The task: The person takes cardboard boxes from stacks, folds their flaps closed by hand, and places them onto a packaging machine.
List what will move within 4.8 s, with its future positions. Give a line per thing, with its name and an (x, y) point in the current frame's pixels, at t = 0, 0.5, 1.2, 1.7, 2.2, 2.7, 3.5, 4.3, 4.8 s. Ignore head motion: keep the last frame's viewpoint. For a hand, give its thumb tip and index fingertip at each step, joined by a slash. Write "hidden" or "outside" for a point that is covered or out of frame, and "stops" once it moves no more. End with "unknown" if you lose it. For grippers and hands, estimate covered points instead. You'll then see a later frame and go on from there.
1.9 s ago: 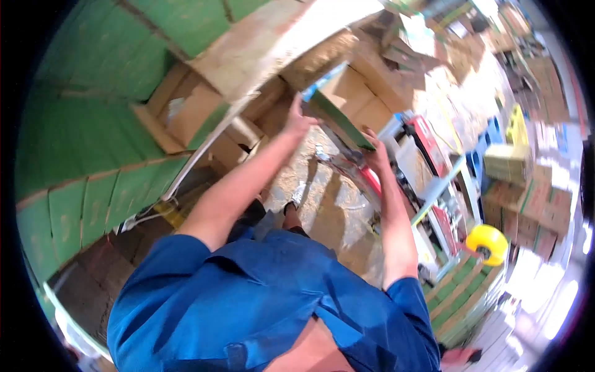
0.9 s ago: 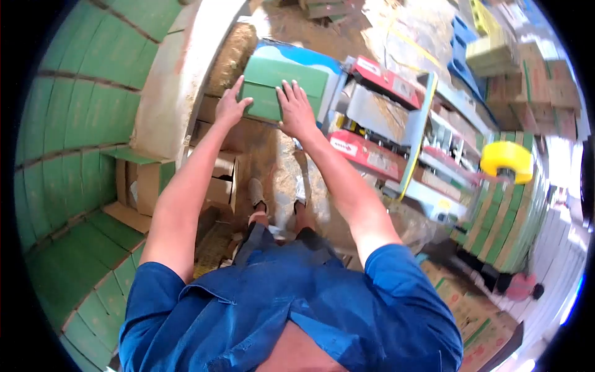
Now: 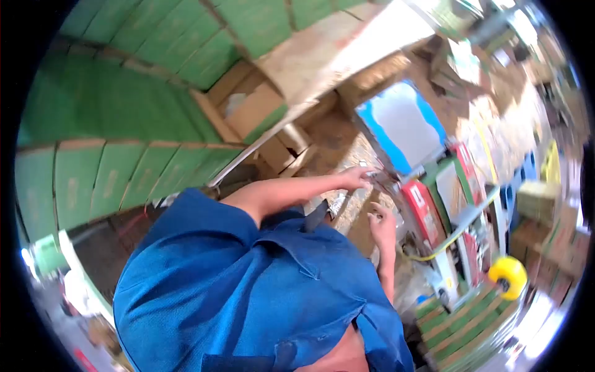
green cardboard box: (244, 102) (243, 98) (250, 92) (313, 110) (405, 123) (413, 122) (450, 161) (453, 193) hidden
left hand: (368, 188)/(377, 169) (254, 152)/(261, 146) (246, 142)/(262, 141) (299, 136)/(309, 127) (377, 126)/(374, 105) (383, 113)/(378, 91) (417, 144)/(424, 132) (334, 176)/(339, 164) (162, 180)/(163, 150)
right hand: (370, 215)/(373, 204) (234, 147)/(228, 122) (239, 130)/(233, 114) (329, 158)/(322, 136) (402, 164)/(401, 153) (417, 107)/(429, 99) (404, 181)/(417, 169) (357, 180)/(357, 168) unknown

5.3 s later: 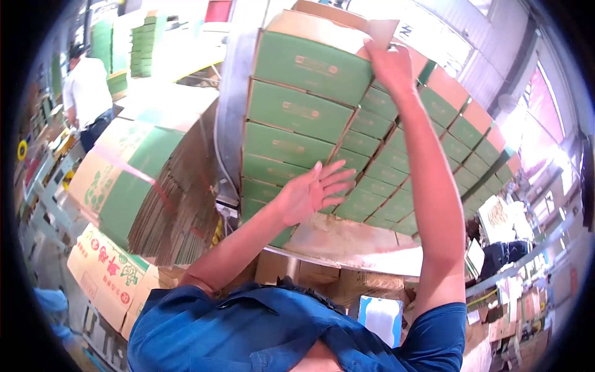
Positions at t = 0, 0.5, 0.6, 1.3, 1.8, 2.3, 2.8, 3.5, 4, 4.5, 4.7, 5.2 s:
green cardboard box: (316, 58) (397, 99) (407, 109) (442, 260) (389, 318) (394, 321) (398, 323) (401, 344) (413, 345) hidden hidden hidden
green cardboard box: (260, 191) (260, 191) (260, 191) (260, 191) (260, 191) (260, 191) (260, 191) (260, 191) (260, 191) (260, 191) (260, 191) (273, 195)
left hand: (319, 160)/(344, 162) (344, 90)/(388, 110) (357, 83)/(397, 88) (413, 221)/(427, 227) (366, 298)/(373, 293) (378, 312)/(381, 309) (379, 312)/(391, 299) (382, 337)/(392, 335) (358, 346)/(367, 342) (272, 263)/(273, 258) (248, 245)/(240, 234) (253, 219)/(242, 202)
right hand: (363, 42)/(377, 48) (486, 41)/(486, 46) (492, 56)/(490, 57) (485, 261)/(480, 259) (406, 331)/(405, 334) (394, 332)/(397, 336) (388, 316)/(394, 321) (374, 352)/(387, 347) (379, 342)/(382, 336) (444, 350)/(432, 348) (433, 277)/(426, 248) (343, 82)/(355, 81)

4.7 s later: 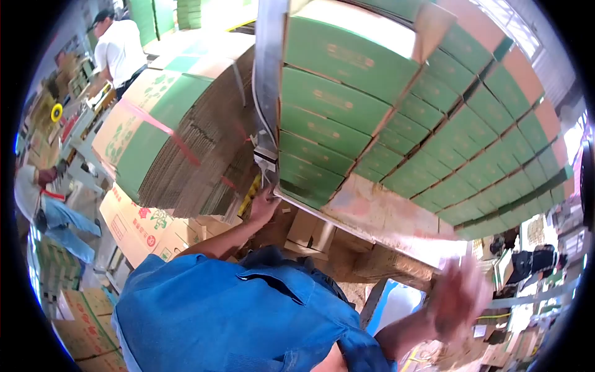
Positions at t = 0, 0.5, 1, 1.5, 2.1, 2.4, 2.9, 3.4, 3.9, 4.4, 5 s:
stack of green cardboard boxes: (327, 121) (335, 120) (351, 137) (342, 149) (387, 159) (419, 187) (438, 204) (458, 205) (474, 200) (452, 203) (452, 203)
green cardboard box: (353, 51) (346, 54) (380, 70) (403, 96) hidden hidden hidden (513, 192) (525, 169) (498, 242) (445, 317)
green cardboard box: (335, 100) (334, 98) (356, 108) (358, 117) (389, 108) (439, 153) hidden hidden (494, 185) (487, 220) (487, 220)
green cardboard box: (324, 130) (322, 130) (340, 137) (340, 147) (391, 152) hidden hidden hidden (468, 196) (464, 201) (459, 206)
green cardboard box: (314, 153) (315, 154) (327, 159) (328, 167) (383, 179) hidden hidden hidden (448, 209) (446, 212) (444, 215)
green cardboard box: (310, 174) (311, 173) (316, 178) (319, 182) (371, 198) hidden hidden hidden (430, 219) (431, 221) (431, 224)
left hand: (282, 202)/(277, 190) (291, 176)/(282, 157) (284, 157)/(290, 161) (289, 166)/(295, 167) (337, 178)/(344, 182) (355, 187)/(361, 192) (392, 194)/(399, 200) (415, 205)/(415, 203) (416, 225)/(413, 229) unknown
right hand: (465, 308)/(471, 270) (408, 32)/(423, 36) (440, 54)/(443, 56) (440, 59)/(428, 59) (476, 81)/(470, 82) (516, 132)/(510, 129) (536, 176)/(534, 172) (545, 192)/(542, 190) (552, 191)/(553, 197) unknown

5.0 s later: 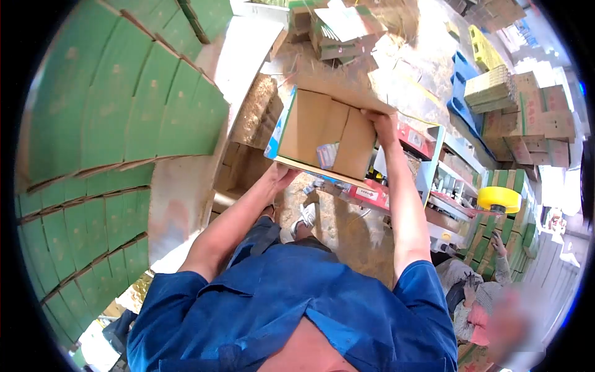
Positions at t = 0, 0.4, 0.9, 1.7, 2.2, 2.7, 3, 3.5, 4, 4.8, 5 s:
green cardboard box: (327, 132) (327, 128) (336, 127) (403, 162) (363, 248) hidden hidden hidden hidden hidden hidden
green cardboard box: (65, 102) (65, 102) (65, 102) (65, 102) (65, 102) (64, 58) (357, 92) (326, 136) (323, 145) (338, 133) (360, 145)
left hand: (295, 151)/(299, 146) (298, 148)/(297, 132) (303, 136)/(293, 112) (358, 152)/(361, 134) (276, 178)/(283, 163) (86, 169)/(131, 105) (200, 157)/(261, 102) (296, 163)/(286, 132) (304, 141)/(293, 113) (320, 132)/(330, 116) (345, 149)/(352, 135)
right hand: (362, 112)/(364, 103) (351, 131)/(360, 122) (333, 110)/(348, 100) (330, 205)/(337, 188) (243, 196)/(239, 157) unknown

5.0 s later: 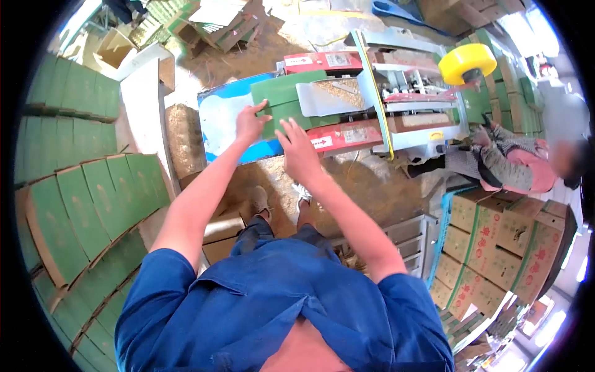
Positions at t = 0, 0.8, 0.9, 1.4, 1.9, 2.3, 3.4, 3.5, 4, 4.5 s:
green cardboard box: (51, 228) (51, 228) (47, 222) (119, 127) (231, 118) (227, 117) (305, 108) (305, 108) hidden hidden
green cardboard box: (81, 212) (81, 212) (81, 212) (81, 212) (81, 212) (81, 212) (81, 212) (81, 212) (60, 209) (74, 191)
left hand: (268, 118)/(266, 101) (133, 226)/(141, 201) (105, 246)/(110, 211) (108, 228)/(111, 181) (219, 158)/(203, 143) (214, 132)/(198, 125) (282, 147)/(277, 129) (259, 165)/(260, 151) (100, 279)/(99, 263) (102, 244)/(117, 220)
right hand: (288, 149)/(281, 133) (81, 295)/(54, 282) (71, 298)/(53, 288) (182, 198)/(153, 165) (278, 142)/(264, 137) (246, 86)/(248, 67) (273, 200)/(270, 191) (251, 204)/(244, 194) (81, 267)/(70, 259) (69, 230)/(63, 208)

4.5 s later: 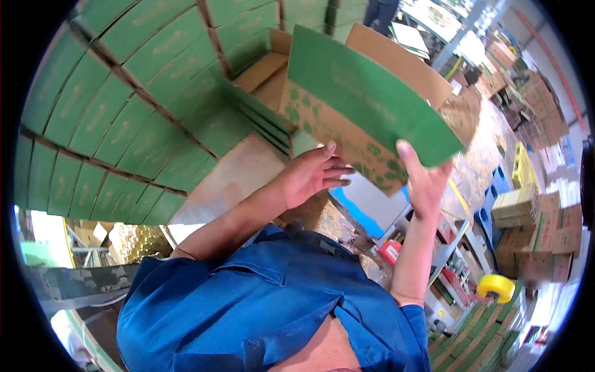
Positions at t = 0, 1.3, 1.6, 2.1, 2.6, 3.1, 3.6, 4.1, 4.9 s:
green cardboard box: (367, 112) (399, 190) (409, 206) (416, 219) (419, 233) hidden hidden hidden hidden
green cardboard box: (260, 79) (260, 79) (260, 79) (260, 79) (260, 79) (289, 83) (393, 164) (384, 195) (382, 198)
left hand: (330, 146)/(346, 155) (370, 186)/(370, 163) (375, 198)/(385, 179) (388, 217)/(400, 205) (345, 215)/(351, 208) (283, 146)/(305, 149) (361, 185)/(368, 185) (366, 195)/(364, 183) (371, 196)/(383, 177)
right hand: (399, 143)/(407, 135) (375, 189)/(389, 182) (383, 215)/(393, 197) (380, 235)/(390, 223) (340, 219)/(346, 206) (277, 122)/(279, 110) (405, 205)/(406, 195) (391, 229)/(392, 222) (382, 216)/(391, 199)

